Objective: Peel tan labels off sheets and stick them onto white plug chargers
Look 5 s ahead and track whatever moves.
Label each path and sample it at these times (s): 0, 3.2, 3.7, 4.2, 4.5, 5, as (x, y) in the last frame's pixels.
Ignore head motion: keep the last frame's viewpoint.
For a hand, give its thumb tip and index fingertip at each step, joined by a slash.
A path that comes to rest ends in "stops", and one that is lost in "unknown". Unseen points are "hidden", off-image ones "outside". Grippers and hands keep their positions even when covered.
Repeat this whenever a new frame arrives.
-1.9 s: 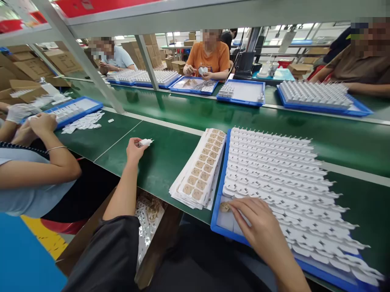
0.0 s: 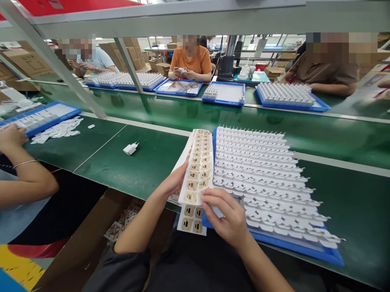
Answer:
sheet of tan labels with cutouts: (193, 219) hidden (201, 206) (200, 194) (200, 191) (195, 186)
sheet of tan labels: (199, 166) (206, 153) stops
tan label: hidden hidden hidden hidden (224, 194) (249, 206)
left hand: (190, 161)/(202, 165) (192, 167)/(201, 159) (176, 173)/(184, 154) (224, 200)/(223, 199) (224, 196)/(221, 201) (218, 198)/(217, 197)
right hand: (206, 205)/(201, 202) (335, 284)/(271, 291) (258, 196)/(259, 179) (232, 203)/(228, 193) (229, 204)/(224, 198) (252, 211)/(252, 211)

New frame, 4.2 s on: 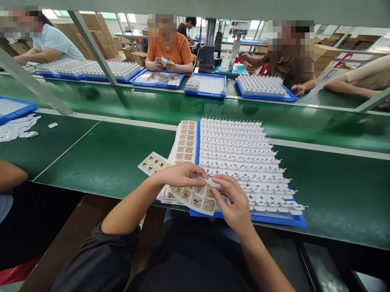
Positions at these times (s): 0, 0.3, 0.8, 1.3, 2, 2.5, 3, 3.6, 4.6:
white plug charger: hidden hidden hidden (205, 172) (217, 184) stops
sheet of tan labels with cutouts: (180, 183) (180, 178) (177, 176) (181, 174) stops
tan label: hidden (208, 181) (232, 189) (234, 191) (210, 215) (219, 195) (216, 194) (214, 194) (212, 196)
left hand: (208, 187)/(208, 186) (208, 184)/(206, 188) (203, 186)/(203, 186) (205, 178)/(205, 173) (212, 200)/(216, 177) (215, 204)/(217, 183) (217, 204)/(219, 184) (217, 204)/(220, 183) (216, 199)/(217, 188)
right hand: (216, 189)/(212, 180) (213, 190)/(208, 186) (235, 193)/(234, 193) (237, 196)/(236, 195) (217, 206)/(218, 207) (227, 188)/(226, 187) (223, 189)/(224, 187) (220, 190)/(221, 187) (216, 190)/(216, 188)

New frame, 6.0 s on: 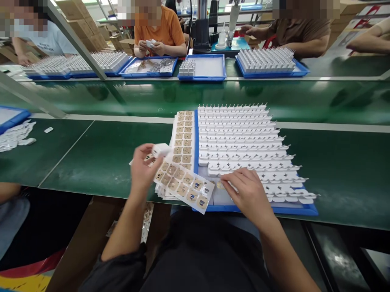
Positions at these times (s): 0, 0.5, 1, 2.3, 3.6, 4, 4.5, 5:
white plug charger: (161, 151) (108, 140) (106, 138) hidden hidden hidden hidden hidden
white plug charger: hidden hidden hidden (211, 169) (215, 188) (214, 188) (212, 188) (210, 186)
sheet of tan labels with cutouts: (174, 180) (170, 179) (167, 176) (164, 177) stops
tan label: hidden hidden (195, 185) (228, 184) (214, 188) (214, 188) (211, 189) (210, 189)
left hand: (162, 155)/(153, 145) (116, 136)/(105, 140) (191, 180)/(197, 172) (213, 174)/(213, 168) (221, 196)/(218, 178) (222, 195)/(219, 178) (219, 191)/(215, 180) (218, 192)/(209, 184)
right hand: (225, 179)/(222, 181) (205, 183)/(200, 184) (202, 178)/(194, 178) (242, 186)/(240, 185) (222, 182)/(223, 182) (222, 182)/(222, 182) (218, 184)/(220, 183) (219, 184)/(215, 182)

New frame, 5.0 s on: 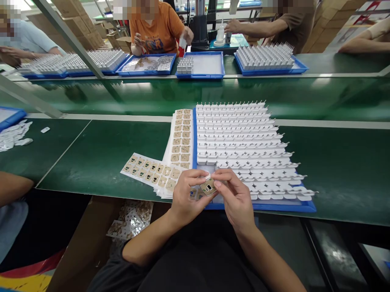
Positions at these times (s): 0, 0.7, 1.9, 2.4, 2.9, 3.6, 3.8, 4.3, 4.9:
white plug charger: (206, 184) (208, 182) (150, 148) (117, 137) (113, 136) hidden hidden hidden hidden
sheet of tan labels with cutouts: (160, 175) (160, 175) (160, 175) (161, 177) (156, 176) (161, 185) (164, 184) stops
left hand: (215, 190)/(206, 182) (216, 187)/(210, 188) (157, 150)/(148, 140) (115, 135)/(111, 136) (192, 182)/(198, 168) (200, 187)/(206, 182) (203, 187)/(208, 183) (204, 188)/(208, 184) (201, 186)/(206, 182)
right hand: (216, 183)/(213, 180) (214, 183)/(215, 182) (223, 176)/(219, 174) (202, 192)/(198, 183) (206, 189)/(199, 183) (206, 192)/(200, 195) (209, 194)/(204, 195) (205, 194)/(205, 192) (208, 197)/(203, 194)

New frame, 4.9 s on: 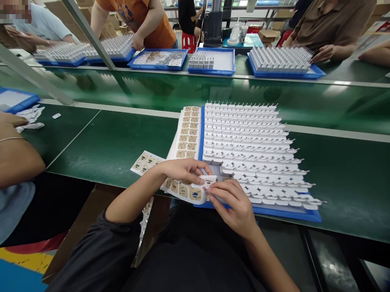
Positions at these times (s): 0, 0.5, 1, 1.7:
white plug charger: hidden (227, 168) (229, 170) (221, 179)
sheet of tan labels with cutouts: (174, 178) (168, 173) stops
tan label: hidden (221, 201) (233, 197) (223, 198)
left hand: (206, 184)/(212, 181) (205, 181)/(207, 173) (228, 176)/(230, 169) (216, 186)/(223, 167)
right hand: (213, 195)/(208, 193) (228, 203)/(229, 206) (241, 200)/(242, 200) (233, 193)/(231, 194)

